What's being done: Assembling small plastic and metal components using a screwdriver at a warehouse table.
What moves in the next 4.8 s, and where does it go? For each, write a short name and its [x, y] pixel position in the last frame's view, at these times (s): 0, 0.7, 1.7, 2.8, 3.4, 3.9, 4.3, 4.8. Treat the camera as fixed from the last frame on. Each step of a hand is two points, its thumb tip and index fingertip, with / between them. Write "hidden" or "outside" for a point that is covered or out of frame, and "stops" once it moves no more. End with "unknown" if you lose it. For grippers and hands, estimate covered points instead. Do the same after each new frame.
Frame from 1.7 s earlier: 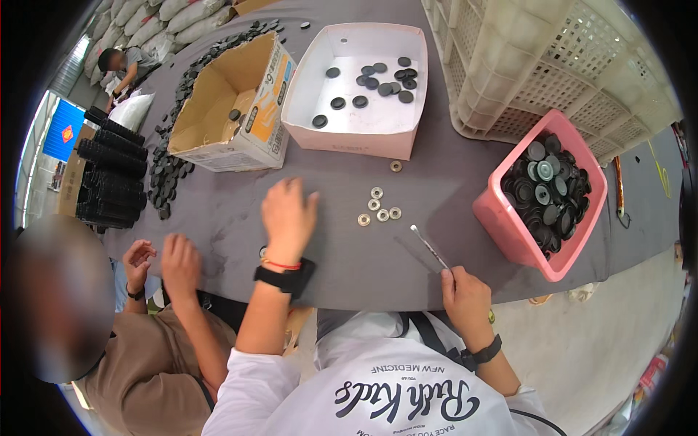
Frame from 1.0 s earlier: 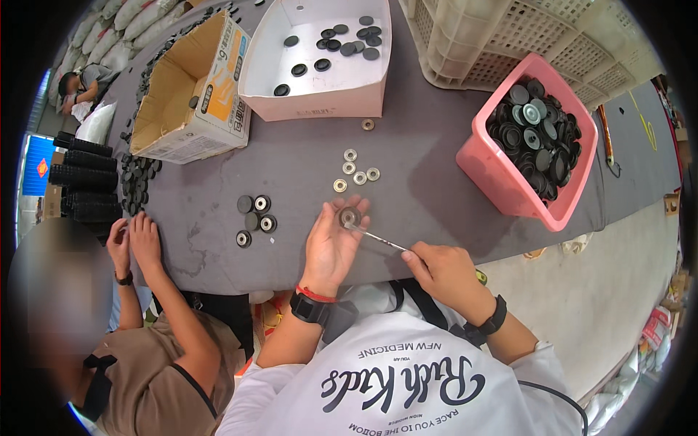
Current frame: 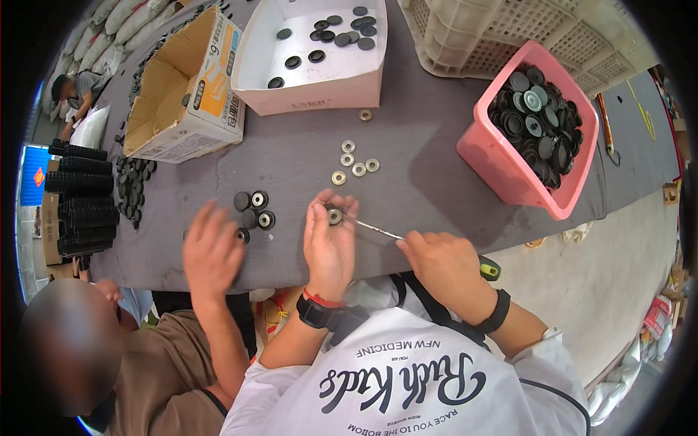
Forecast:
green-handled screwdriver: [417, 242] [406, 242] [385, 229] [400, 238] [382, 218] [373, 200] [437, 208] [443, 203]
black plastic cap: [333, 216] [326, 213] [309, 200] [327, 211] [326, 194] [315, 157] [304, 120] [290, 69]
metal bearing: [334, 217] [325, 213] [304, 198] [326, 211] [322, 193] [314, 156] [306, 118] [338, 150]
left hand: [314, 203]/[330, 190] [309, 197]/[321, 201] [288, 179]/[297, 182] [300, 202]/[332, 207] [310, 181]/[327, 188] [340, 192]/[351, 201] [306, 118]/[311, 123] [312, 62]/[293, 58]
right hand: [404, 247]/[420, 251] [394, 247]/[410, 251] [376, 229]/[392, 238] [389, 242]/[404, 245] [371, 221]/[387, 223] [361, 208]/[365, 204] [434, 211]/[428, 208] [440, 200]/[428, 205]

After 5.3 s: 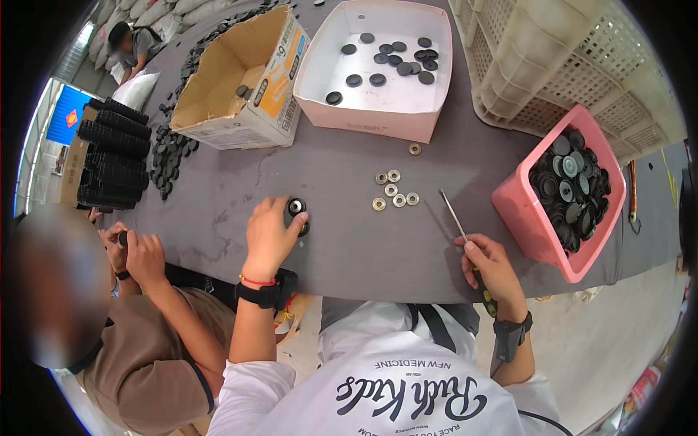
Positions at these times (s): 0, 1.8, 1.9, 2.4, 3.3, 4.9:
green-handled screwdriver: [468, 244] [466, 244] [467, 239] [512, 266] [459, 289] [401, 263]
black plastic cap: [297, 206] [359, 248] [356, 246] [354, 243] [347, 240] [341, 222]
metal bearing: [296, 206] [359, 246] [355, 243] [349, 234] [347, 237] [338, 223]
left hand: [298, 212]/[285, 196] [377, 242]/[363, 236] [370, 239]/[355, 232] [360, 227]/[345, 224] [335, 231]/[350, 220] [328, 205]/[338, 210]
right hand: [468, 243]/[456, 245] [468, 231]/[457, 239] [461, 231]/[451, 237] [513, 264]/[500, 262] [451, 297]/[451, 271] [399, 278]/[388, 251]

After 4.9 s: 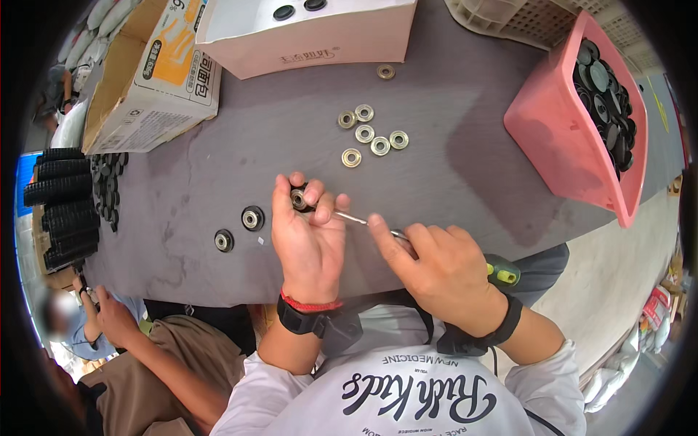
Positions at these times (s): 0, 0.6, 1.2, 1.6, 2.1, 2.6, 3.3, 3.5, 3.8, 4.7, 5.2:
green-handled screwdriver: [401, 235] [405, 229] [371, 250] [370, 243] [403, 223] [402, 212] [460, 192] [460, 192] [461, 193] [428, 232] [397, 226]
black plastic cap: [302, 198] [311, 191] [301, 182] [304, 177] [341, 186] [341, 170] hidden hidden hidden hidden hidden
metal bearing: [299, 199] [310, 191] [298, 184] [301, 177] [336, 182] [341, 168] [322, 157] stops
black plastic cap: hidden hidden hidden [257, 177] [257, 177] [257, 177] [257, 177] [257, 177] [264, 181] [340, 191] [309, 172]
metal bearing: hidden hidden hidden [256, 177] [256, 177] [256, 177] [256, 177] [256, 177] [264, 179] [339, 194] [308, 174]
left hand: [278, 178]/[295, 181] [293, 173]/[306, 177] [272, 151]/[303, 137] [275, 153]/[299, 129] [308, 152]/[333, 145] [306, 153]/[342, 148] outside [243, 150]/[230, 134] [270, 185]/[260, 170] [315, 183]/[346, 167] [279, 166]/[321, 150]
right hand: [403, 256]/[380, 222] [414, 252]/[388, 217] [374, 270]/[339, 222] [367, 267]/[342, 209] [398, 237]/[388, 178] [400, 224]/[386, 182] [460, 169]/[435, 156] [459, 169]/[434, 156] [459, 173]/[435, 157] [432, 255]/[397, 209] [395, 247]/[368, 195]

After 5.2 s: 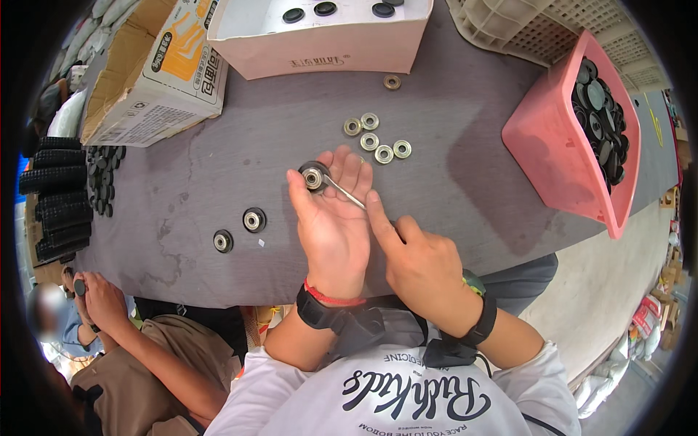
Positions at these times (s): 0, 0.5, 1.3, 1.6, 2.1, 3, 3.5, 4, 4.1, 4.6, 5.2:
green-handled screwdriver: [397, 232] [391, 238] [399, 236] [424, 246] [447, 258] [447, 258] [456, 217] [461, 196] [463, 198] [469, 203] [486, 144]
black plastic cap: [314, 175] [310, 183] [317, 187] [326, 198] [343, 221] [347, 233] [343, 207] [288, 116] [281, 111] outside [324, 100]
metal bearing: [312, 178] [305, 185] [313, 187] [323, 200] [340, 224] [343, 235] [336, 215] [308, 147] [308, 144] [284, 18] hidden
left hand: [284, 168]/[325, 155] [294, 169]/[317, 168] [305, 170]/[326, 171] [289, 182]/[334, 176] [316, 193]/[355, 216] [323, 189]/[347, 236] [319, 178]/[353, 205] [294, 113]/[314, 112] [287, 107]/[306, 107] [248, 2]/outside [333, 111]/[339, 115]
right hand: [393, 252]/[370, 201] [388, 251]/[366, 209] [403, 249]/[379, 209] [427, 261]/[401, 219] [451, 278]/[427, 234] [447, 275]/[426, 233] [456, 237]/[435, 196] [457, 208]/[454, 168] [457, 210]/[454, 170] [452, 209]/[455, 172] [473, 171]/[483, 133]

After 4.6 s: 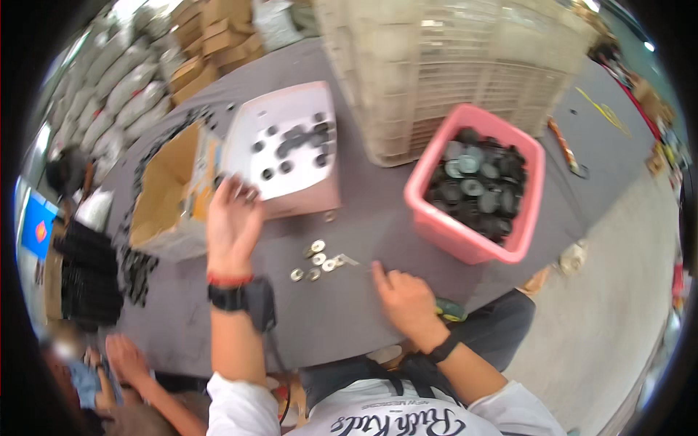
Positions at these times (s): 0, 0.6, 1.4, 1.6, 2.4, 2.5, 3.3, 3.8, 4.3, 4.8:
green-handled screwdriver: [394, 283] [397, 237] [387, 247] [395, 246] [392, 240] [390, 239] [393, 237] [395, 236] [395, 248] [377, 238]
black plastic cap: [221, 182] [282, 239] [286, 253] [272, 220] [275, 192] [275, 192] [294, 266] [309, 301] [317, 324] hidden
metal bearing: [244, 194] hidden hidden hidden hidden hidden [284, 260] stops
left hand: [223, 186]/[232, 184] [289, 244]/[295, 246] [290, 255]/[289, 241] [276, 227]/[277, 221] [276, 202]/[273, 205] [277, 200]/[274, 202] [298, 278]/[295, 279] [311, 314]/[302, 300] [318, 333]/[312, 321] [324, 337]/[318, 331]
right hand: [384, 291]/[375, 265] [393, 260]/[392, 231] [383, 266]/[378, 245] [387, 264]/[382, 245] [385, 251]/[383, 237] [385, 250]/[382, 237] [380, 242]/[384, 229] [389, 245]/[386, 231] [390, 261]/[387, 245] [389, 267]/[383, 248]

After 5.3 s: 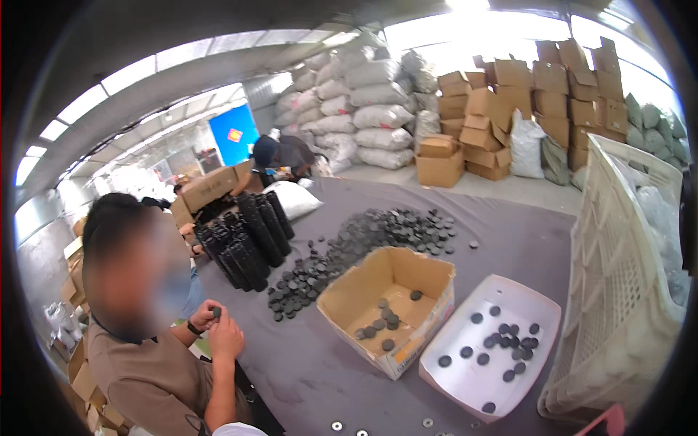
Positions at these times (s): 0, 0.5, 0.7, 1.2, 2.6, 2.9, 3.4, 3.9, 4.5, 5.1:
black cap with metal bearing: [362, 433] [362, 433] [362, 433] [362, 433] [362, 433] [362, 433] [362, 435] outside outside outside
left hand: outside outside outside outside/[399, 433] [448, 399]/[441, 391] [344, 421]/[338, 408] outside/[364, 425] outside outside outside

